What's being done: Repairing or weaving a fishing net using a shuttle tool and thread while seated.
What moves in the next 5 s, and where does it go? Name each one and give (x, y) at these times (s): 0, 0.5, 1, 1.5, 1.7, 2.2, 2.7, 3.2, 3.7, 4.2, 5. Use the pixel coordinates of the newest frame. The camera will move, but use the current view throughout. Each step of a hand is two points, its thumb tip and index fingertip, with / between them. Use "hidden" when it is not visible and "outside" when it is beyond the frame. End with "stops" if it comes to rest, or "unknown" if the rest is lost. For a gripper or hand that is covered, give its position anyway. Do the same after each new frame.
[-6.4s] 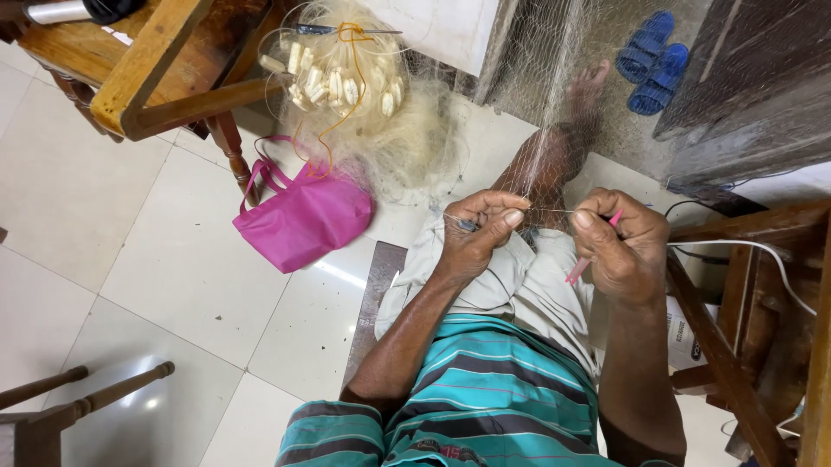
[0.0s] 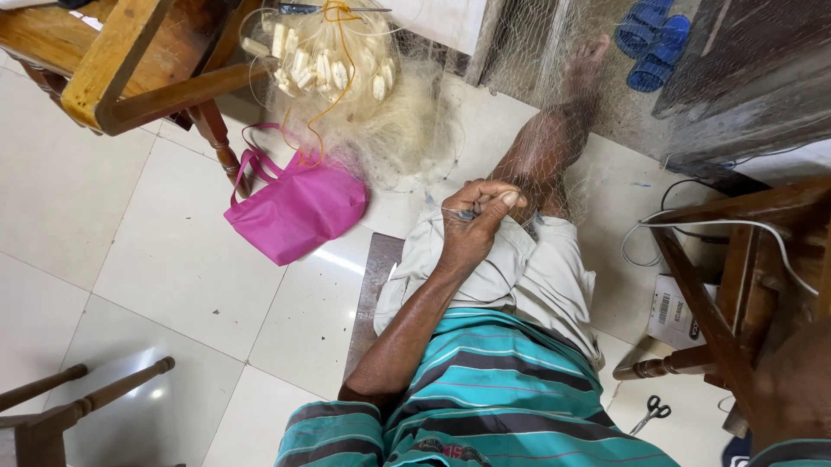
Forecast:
pink netting shuttle: hidden hidden (817, 222) hidden hidden hidden hidden hidden hidden (606, 239) (570, 279)
translucent fishing net: (545, 123) (538, 115) (538, 114) (553, 113) (553, 112) (563, 114) (563, 117) stops
left hand: (513, 193)/(516, 185) (491, 178)/(499, 167) (483, 187)/(489, 179) (490, 192)/(501, 185) (474, 189)/(485, 180) (499, 180)/(508, 183) (527, 202)/(524, 179) (521, 199)/(527, 195) (529, 206)/(534, 192) (535, 207)/(536, 194) (542, 216)/(533, 195)

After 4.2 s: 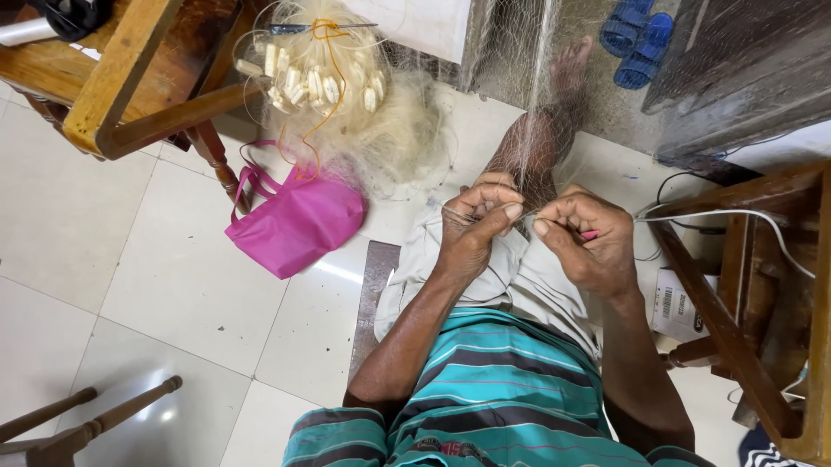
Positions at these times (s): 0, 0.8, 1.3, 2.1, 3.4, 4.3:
pink netting shuttle: (590, 235) (557, 276) (555, 298) (657, 240) (590, 203) (612, 174)
left hand: (519, 207)/(519, 195) (526, 215)/(517, 196) (490, 187)/(512, 190) (488, 188)/(513, 182) (499, 193)/(515, 196) (477, 192)/(495, 196)
right hand: (537, 219)/(535, 220) (513, 260)/(509, 265) (554, 287)/(544, 267) (595, 233)/(614, 210) (564, 187)/(564, 192) (626, 186)/(614, 173)

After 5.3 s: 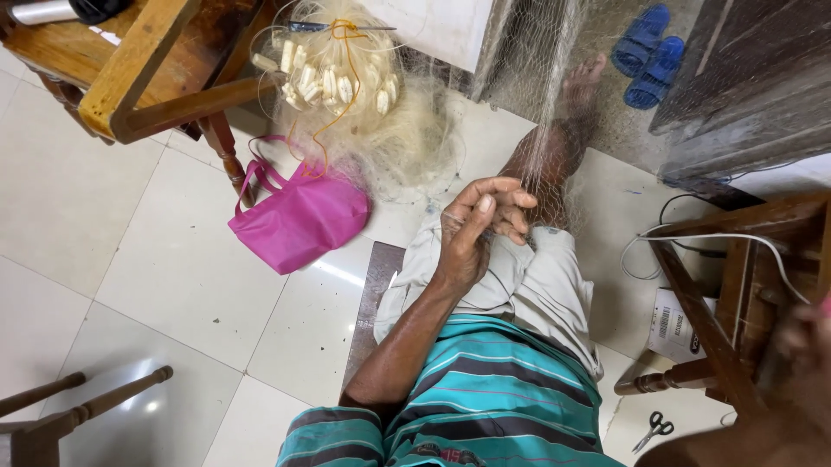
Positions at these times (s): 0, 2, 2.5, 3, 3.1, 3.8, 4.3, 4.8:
pink netting shuttle: (825, 306) hidden hidden hidden hidden (583, 239) (590, 234) (543, 285)
translucent fishing net: (545, 130) (550, 131) (548, 133) (551, 141) (549, 141) (537, 145) (541, 144) (549, 147)
left hand: (485, 198)/(513, 181) (503, 198)/(515, 196) (500, 199)/(514, 194) (514, 223)/(518, 206) (516, 225)/(517, 207) (506, 228)/(508, 209) (518, 232)/(516, 213) (527, 238)/(514, 218)

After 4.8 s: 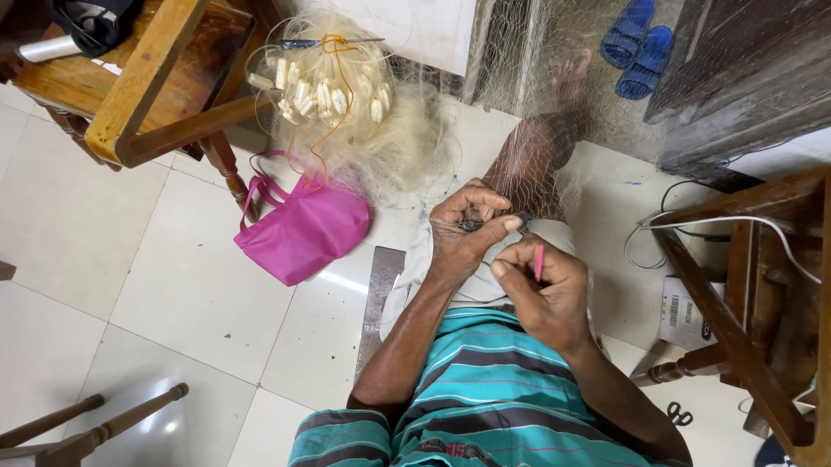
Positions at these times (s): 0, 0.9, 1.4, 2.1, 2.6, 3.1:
pink netting shuttle: (539, 263) (565, 220) (564, 204) (562, 196) (560, 196) (523, 210)
translucent fishing net: (535, 130) (519, 128) (511, 130) (514, 129) (521, 127) (523, 123)
left hand: (521, 220)/(507, 201) (473, 190)/(494, 191) (476, 193)/(496, 193) stops
right hand: (494, 266)/(496, 273) (526, 207)/(527, 200) (515, 205)/(528, 198) (517, 203)/(528, 198) (514, 208)/(524, 206) (506, 212)/(510, 211)

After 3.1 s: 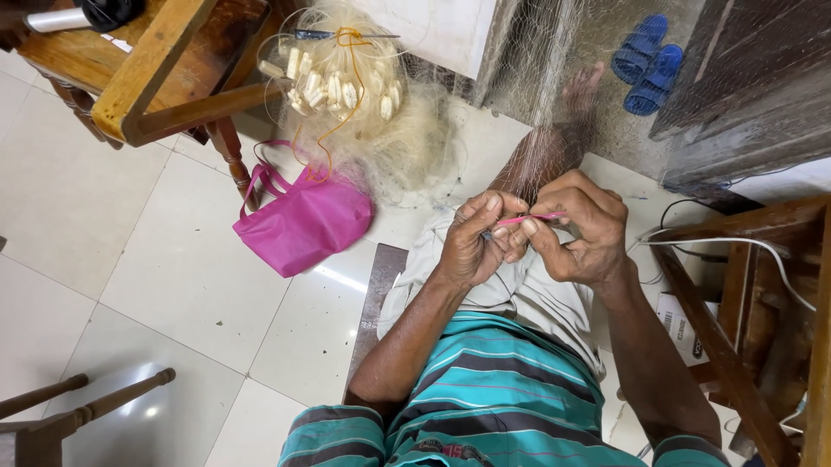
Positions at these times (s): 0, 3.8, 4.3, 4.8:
left hand: (496, 201)/(524, 205) (516, 222)/(515, 207) (509, 218)/(507, 211) (518, 230)/(516, 214)

